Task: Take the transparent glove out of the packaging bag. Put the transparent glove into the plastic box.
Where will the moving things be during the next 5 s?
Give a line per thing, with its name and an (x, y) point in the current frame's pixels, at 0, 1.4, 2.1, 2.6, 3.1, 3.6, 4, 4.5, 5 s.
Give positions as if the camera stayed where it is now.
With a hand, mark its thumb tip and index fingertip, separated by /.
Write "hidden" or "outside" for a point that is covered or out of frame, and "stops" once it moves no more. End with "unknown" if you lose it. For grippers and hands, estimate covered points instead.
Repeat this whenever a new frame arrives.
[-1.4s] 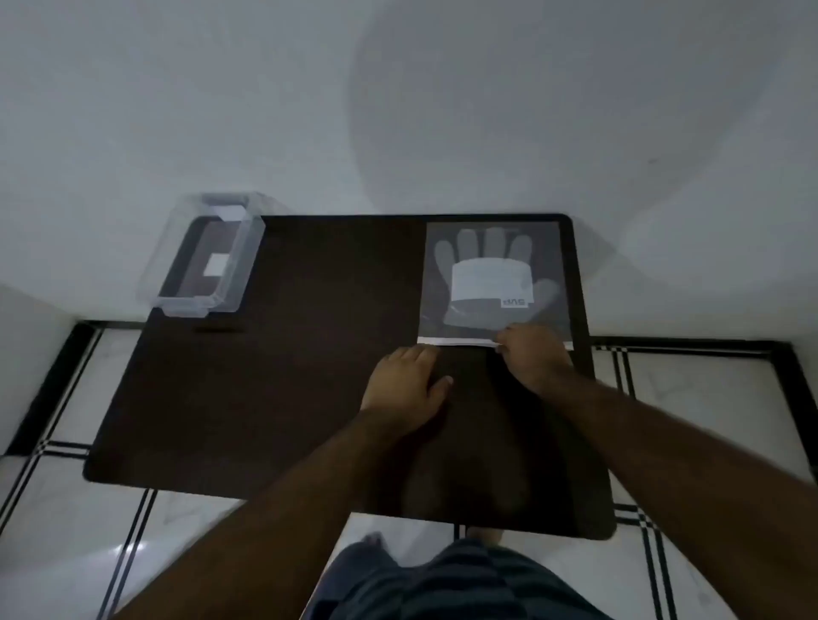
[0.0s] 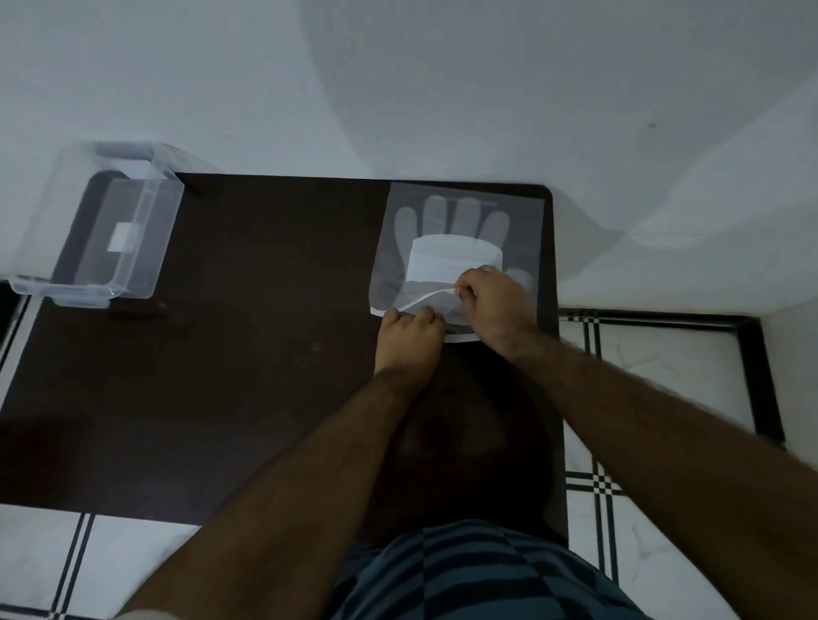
translucent zip packaging bag with white label: (456, 260) (463, 259) (461, 261) (432, 283) stops
transparent plastic glove: (454, 262) (448, 281) (436, 384) (411, 430) (408, 426) (400, 444) (403, 448) (400, 458) (395, 466)
left hand: (427, 343)/(431, 339) (446, 339)/(440, 336) (407, 450)/(404, 446) (368, 505)/(372, 503) (329, 527)/(331, 480) (303, 519)/(308, 490) (304, 515)/(307, 519) (311, 546)/(317, 556) (336, 540)/(332, 560)
right hand: (463, 285)/(461, 292) (448, 287)/(457, 263) (455, 302)/(457, 263) (416, 369)/(422, 339) (359, 529)/(370, 471) (353, 571)/(362, 507) (349, 559)/(350, 526) (345, 551)/(347, 534) (344, 540)/(347, 541)

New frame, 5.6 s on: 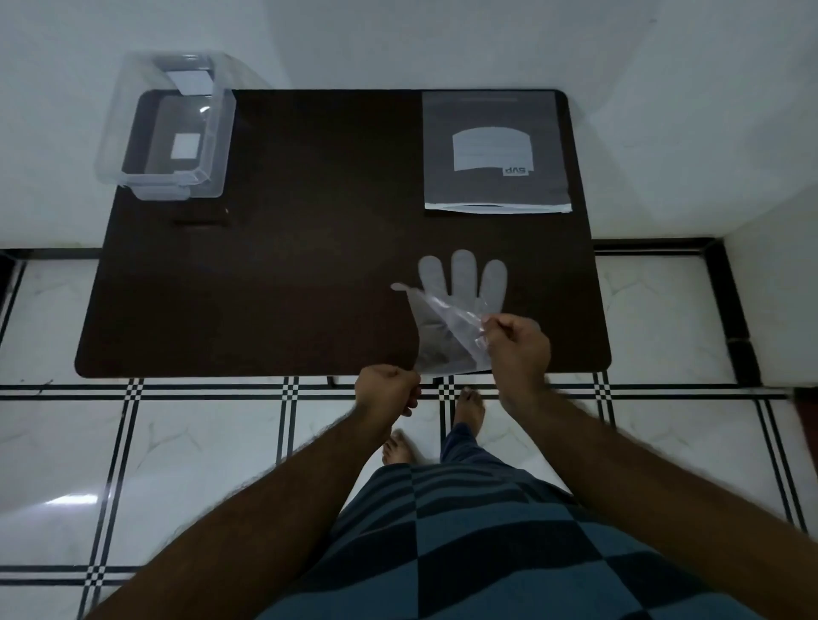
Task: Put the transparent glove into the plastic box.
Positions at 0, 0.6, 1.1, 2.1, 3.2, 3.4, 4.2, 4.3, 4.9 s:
transparent plastic glove: (460, 316) (475, 310) (510, 286) (514, 215) (264, 108) (214, 90) outside outside outside
transparent plastic glove: (437, 349) (431, 319) (450, 320) (452, 310) stops
left hand: (413, 382)/(416, 389) (458, 348)/(460, 328) (457, 362)/(464, 336) (461, 174)/(475, 104) (179, 58)/(178, 50) (120, 30)/(124, 24) outside outside outside
right hand: (485, 321)/(486, 320) (507, 314)/(508, 310) (554, 278)/(554, 274) (487, 141)/(492, 122) (289, 52)/(281, 38) (223, 18)/(208, 3) outside outside outside

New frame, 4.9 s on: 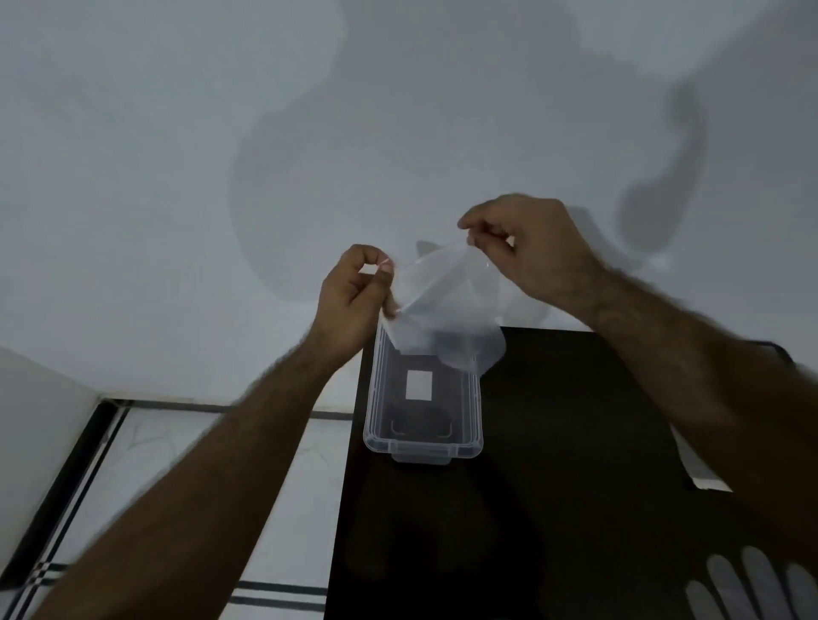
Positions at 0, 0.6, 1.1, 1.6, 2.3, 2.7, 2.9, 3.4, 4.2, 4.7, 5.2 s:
transparent plastic glove: (447, 307) (435, 275) (428, 296) (426, 364) (423, 386) (424, 387) (423, 385) (424, 384) (423, 378) (422, 377) (423, 385)
left hand: (384, 266)/(386, 271) (381, 228)/(388, 226) (388, 332)/(389, 332) (400, 399)/(399, 401) (398, 420)/(406, 417) (405, 429)/(391, 430) (409, 405)/(393, 404) (418, 397)/(393, 382) (423, 397)/(406, 381) (413, 393)/(386, 396) (416, 410)/(383, 408)
right hand: (477, 233)/(463, 223) (485, 234)/(471, 224) (461, 345)/(452, 338) (452, 415)/(439, 408) (436, 379)/(427, 371) (441, 395)/(429, 377) (437, 390)/(429, 371) (438, 378)/(429, 344) (447, 401)/(445, 383) (435, 408)/(432, 393) (415, 362)/(407, 344)

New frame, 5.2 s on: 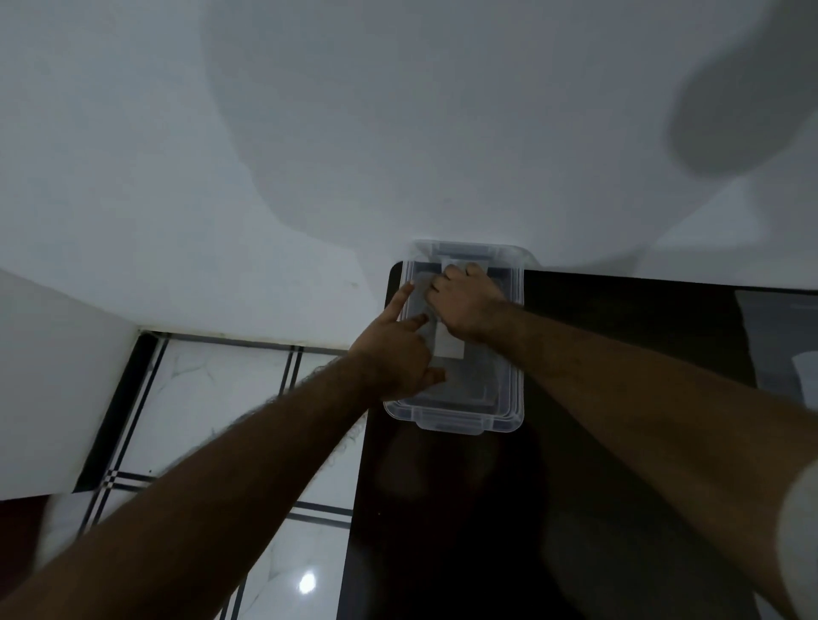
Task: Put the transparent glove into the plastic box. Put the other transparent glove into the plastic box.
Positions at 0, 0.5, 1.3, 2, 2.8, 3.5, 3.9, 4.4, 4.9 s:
transparent plastic glove: (769, 608) (769, 608) (769, 608) outside outside (476, 344) (452, 264) (458, 279) (457, 315)
left hand: (444, 373)/(407, 367) (447, 379)/(407, 346) (553, 486)/(537, 465) outside outside (415, 280)/(427, 283) (419, 194)/(430, 196) (423, 310)/(430, 310) (421, 357)/(413, 365)
right hand: (446, 315)/(436, 293) (487, 341)/(483, 334) (608, 503)/(591, 461) outside outside (510, 287)/(504, 280) (503, 217)/(504, 211) (493, 306)/(491, 299) (488, 358)/(484, 358)

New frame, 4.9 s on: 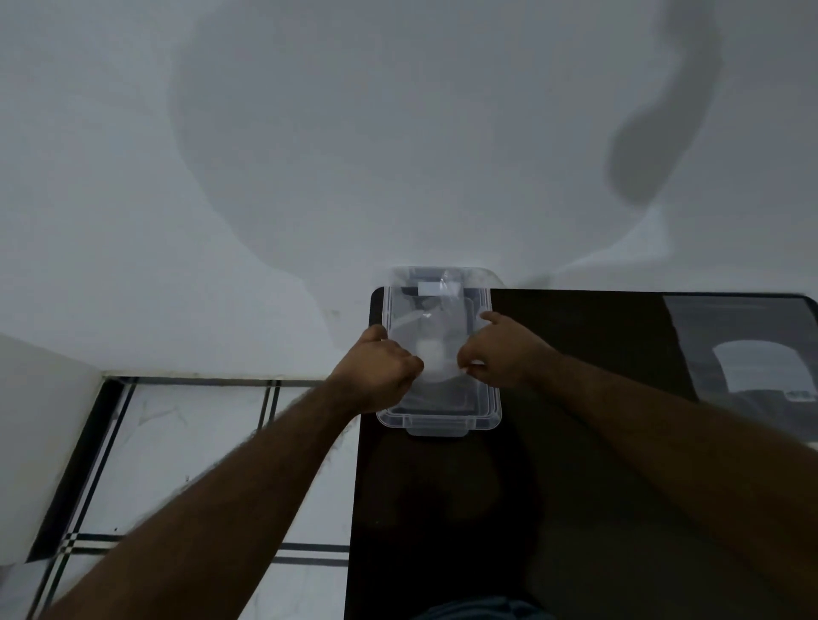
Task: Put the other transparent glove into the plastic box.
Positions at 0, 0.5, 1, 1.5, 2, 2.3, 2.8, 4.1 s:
transparent plastic glove: (437, 327) (437, 339) (433, 271) (441, 295) (437, 338) (434, 346) stops
left hand: (406, 370)/(400, 378) (417, 358)/(418, 360) (402, 223)/(404, 225) (404, 330)/(405, 327) (400, 369)/(394, 372) (417, 384)/(399, 377) (427, 351)/(410, 349) (429, 392)/(396, 391)
right hand: (466, 366)/(462, 367) (457, 366)/(454, 366) (464, 238)/(462, 237) (465, 327)/(459, 329) (457, 378)/(459, 378) (443, 385)/(456, 378) (438, 370)/(432, 353) (461, 385)/(460, 379)

